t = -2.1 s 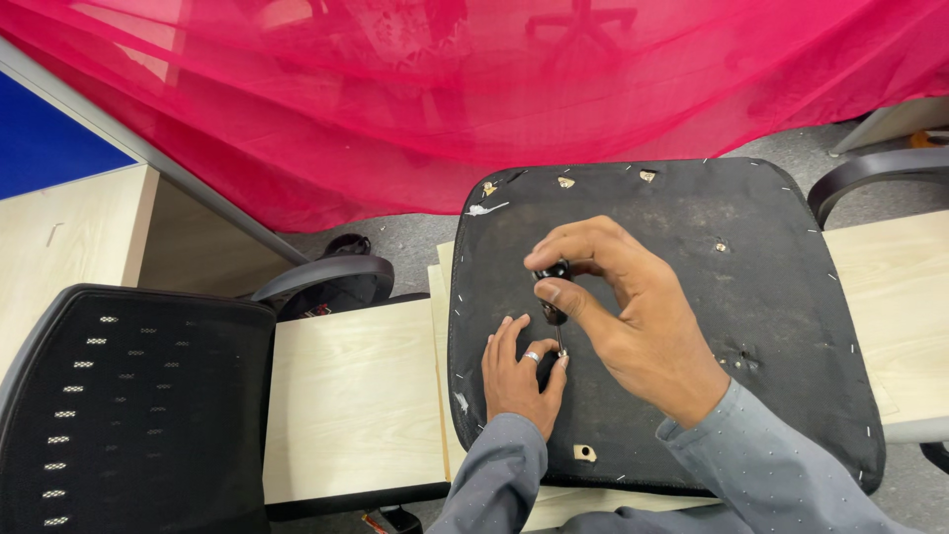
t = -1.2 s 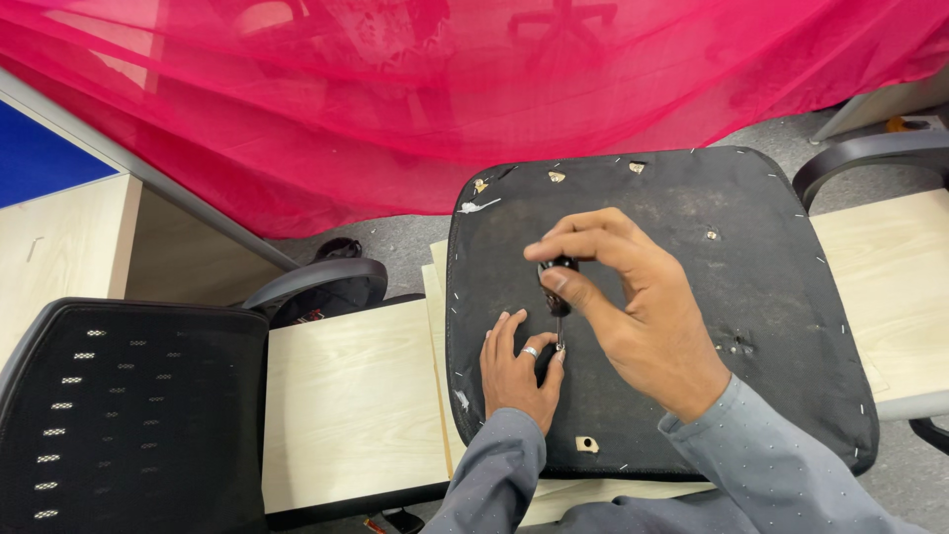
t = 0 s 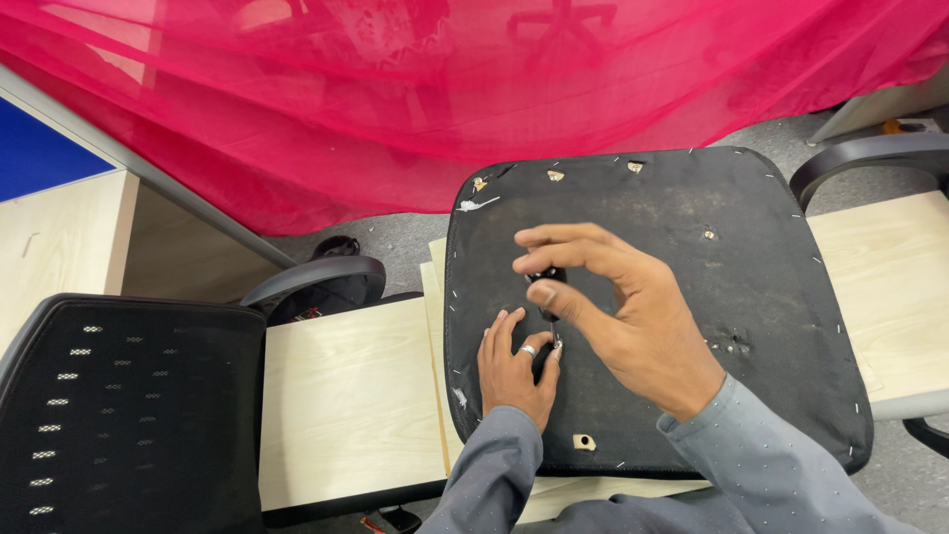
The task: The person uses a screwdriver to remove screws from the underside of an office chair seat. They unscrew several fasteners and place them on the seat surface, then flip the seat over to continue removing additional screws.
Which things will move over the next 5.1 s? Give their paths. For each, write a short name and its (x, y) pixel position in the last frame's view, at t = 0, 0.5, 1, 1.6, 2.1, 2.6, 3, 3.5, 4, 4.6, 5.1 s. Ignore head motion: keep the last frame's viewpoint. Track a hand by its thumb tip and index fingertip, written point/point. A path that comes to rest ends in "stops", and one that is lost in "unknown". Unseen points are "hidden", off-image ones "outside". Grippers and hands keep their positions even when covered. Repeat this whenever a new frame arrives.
black-handled screwdriver: (549, 292) (549, 287) (551, 289) (564, 289) (562, 288) (559, 285) (564, 282) (563, 280) (560, 284) (562, 286) (571, 279)
right hand: (542, 294)/(525, 271) (549, 282)/(530, 255) (536, 307)/(531, 280) (540, 291)/(544, 264) (531, 291)/(531, 263) (538, 284)/(534, 257) (543, 294)/(543, 257) (550, 290)/(541, 252) (541, 293)/(536, 259) (544, 286)/(540, 259) (552, 273)/(551, 247)

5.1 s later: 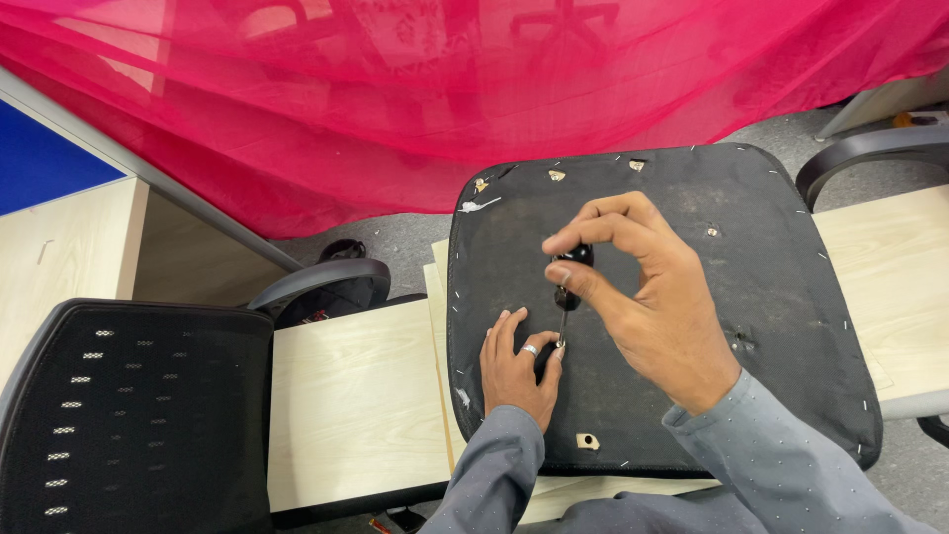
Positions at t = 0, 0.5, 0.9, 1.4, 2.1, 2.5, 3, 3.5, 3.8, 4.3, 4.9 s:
black-handled screwdriver: (571, 279) (561, 284) (560, 288) (570, 285) (555, 281) (562, 287) (558, 297) (548, 294) (550, 300) (550, 295) (557, 286)
left hand: (558, 355)/(554, 343) (558, 355)/(554, 342) (560, 355)/(554, 342) (560, 354)/(554, 343) (560, 355)/(554, 344) (559, 356)/(555, 343) (560, 357)/(554, 343) (578, 363)/(558, 347) (571, 356)/(556, 345) stops
right hand: (552, 273)/(551, 247) (539, 294)/(536, 263) (536, 302)/(538, 262) (543, 283)/(548, 262) (558, 267)/(539, 247) (544, 289)/(544, 269) (564, 287)/(543, 272) (554, 290)/(529, 264) (527, 308)/(520, 283) (536, 295)/(523, 274) (566, 272)/(536, 252)

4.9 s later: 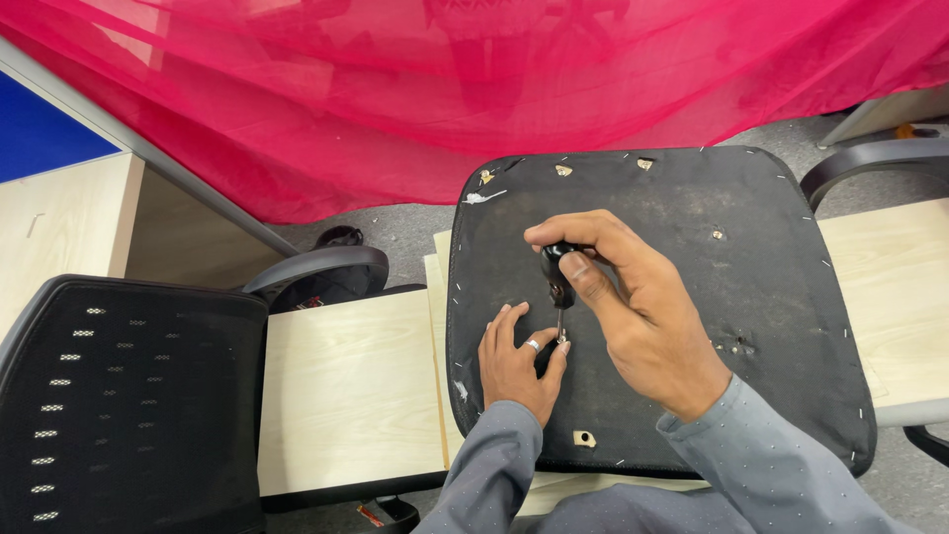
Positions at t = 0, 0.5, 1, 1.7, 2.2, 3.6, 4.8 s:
right hand: (569, 263)/(539, 242) (561, 275)/(537, 246) (560, 278)/(539, 249) (567, 269)/(552, 244) (561, 278)/(552, 251) (558, 283)/(535, 255) (544, 299)/(528, 270)

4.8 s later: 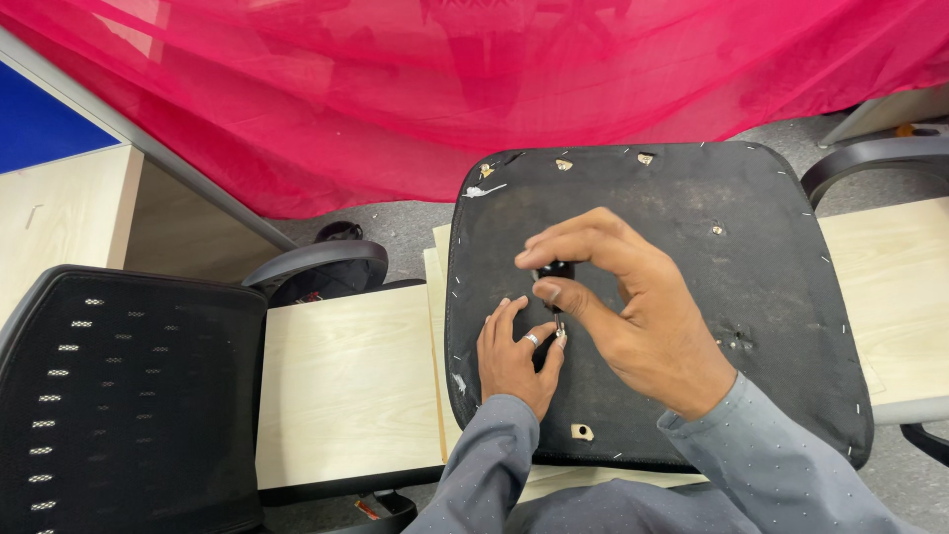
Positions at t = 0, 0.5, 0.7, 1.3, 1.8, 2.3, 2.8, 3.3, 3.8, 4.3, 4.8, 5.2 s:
right hand: (542, 290)/(526, 260) (556, 274)/(538, 248) (555, 272)/(530, 245) (542, 292)/(532, 262) (548, 287)/(536, 255) (545, 288)/(542, 253) (545, 283)/(537, 245) (545, 289)/(530, 246) (563, 264)/(539, 246) (568, 264)/(538, 248) (554, 278)/(532, 251) (546, 282)/(535, 263)

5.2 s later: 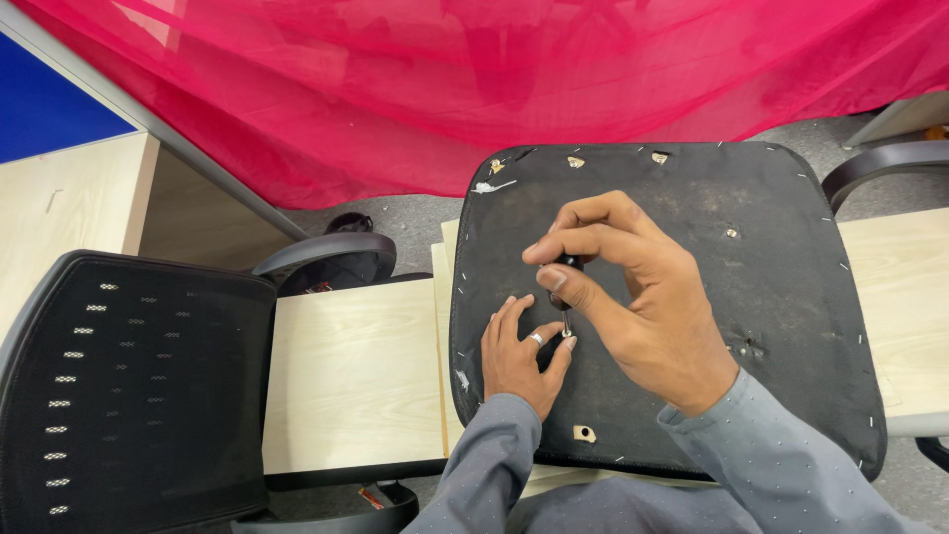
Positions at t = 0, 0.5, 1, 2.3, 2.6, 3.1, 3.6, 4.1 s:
right hand: (550, 280)/(539, 262) (554, 283)/(542, 264) (567, 261)/(555, 235) (562, 267)/(542, 248) (539, 301)/(539, 266) (548, 282)/(533, 253) (577, 254)/(553, 239) (580, 259)/(557, 243)

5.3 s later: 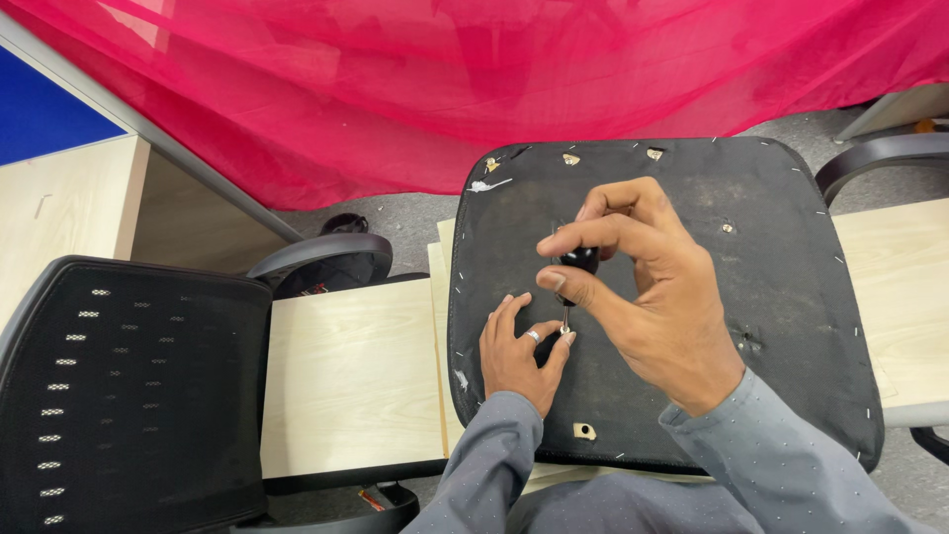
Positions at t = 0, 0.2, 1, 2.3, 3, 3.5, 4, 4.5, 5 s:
right hand: (547, 278)/(547, 243) (572, 251)/(552, 218) (545, 283)/(542, 245) (570, 259)/(558, 213) (565, 260)/(554, 223) (577, 261)/(565, 224) (576, 257)/(562, 208) (560, 271)/(544, 225) (564, 264)/(549, 230)

